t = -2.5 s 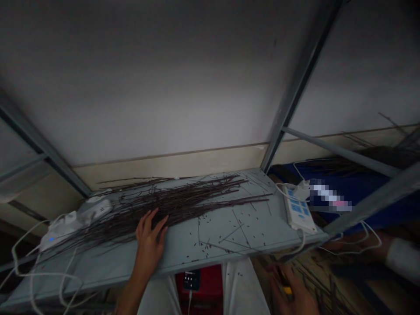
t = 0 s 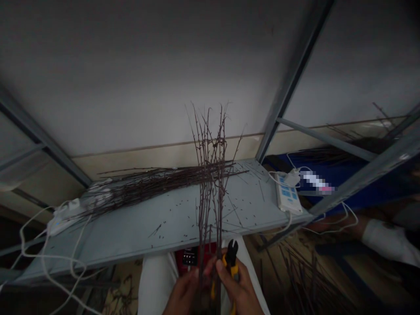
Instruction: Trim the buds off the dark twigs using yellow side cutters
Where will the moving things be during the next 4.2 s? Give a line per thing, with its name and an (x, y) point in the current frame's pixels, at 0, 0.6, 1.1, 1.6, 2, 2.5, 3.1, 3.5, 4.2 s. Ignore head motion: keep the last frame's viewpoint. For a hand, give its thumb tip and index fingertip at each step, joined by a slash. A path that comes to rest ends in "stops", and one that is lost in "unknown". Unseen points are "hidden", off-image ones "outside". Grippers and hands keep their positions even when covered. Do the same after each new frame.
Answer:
yellow side cutters: (231, 261) (228, 267) (221, 269) (223, 270) (218, 273) (216, 257) (224, 268) (220, 245) (216, 240)
dark branching twig: (219, 214) (218, 221) (206, 225) (202, 226) (204, 229) (207, 223) (225, 226) (213, 214) (215, 209)
dark branching twig: (203, 219) (202, 225) (197, 231) (194, 229) (191, 228) (198, 229) (215, 227) (196, 216) (201, 215)
left hand: (199, 276)/(210, 271) (204, 275)/(206, 276) (200, 280)/(203, 290) (191, 271)/(193, 282) (190, 258)/(197, 263) (196, 258)/(199, 263) (204, 247)/(202, 254) (187, 235)/(189, 241) (197, 243)/(202, 246)
right hand: (221, 260)/(214, 263) (216, 264)/(217, 272) (203, 275)/(208, 289) (210, 279)/(216, 293) (203, 286)/(202, 278) (199, 265)/(202, 276) (207, 268)/(215, 268) (207, 250)/(208, 256) (201, 234)/(206, 251)

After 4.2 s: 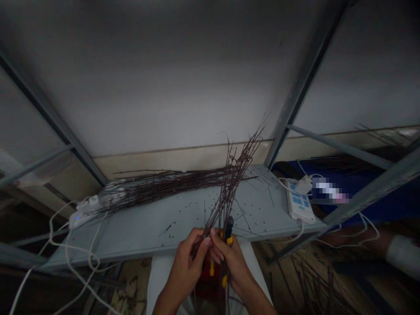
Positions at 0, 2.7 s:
yellow side cutters: (228, 239) (242, 252)
dark branching twig: (226, 210) (246, 210)
dark branching twig: (213, 214) (162, 195)
left hand: (209, 240)/(214, 244) (215, 247)/(222, 249)
right hand: (213, 232)/(217, 250) (231, 247)/(233, 236)

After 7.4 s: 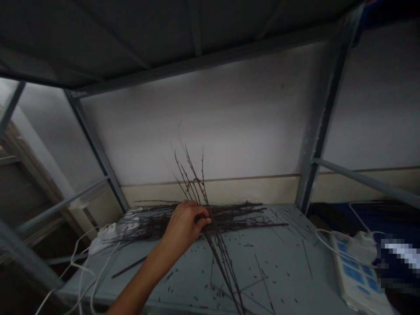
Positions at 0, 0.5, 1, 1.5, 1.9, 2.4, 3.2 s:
dark branching twig: hidden hidden hidden (233, 270) (229, 280) (213, 264) (185, 311)
left hand: (209, 220)/(211, 220) (137, 126)/(137, 128) (125, 260)/(129, 257) unknown

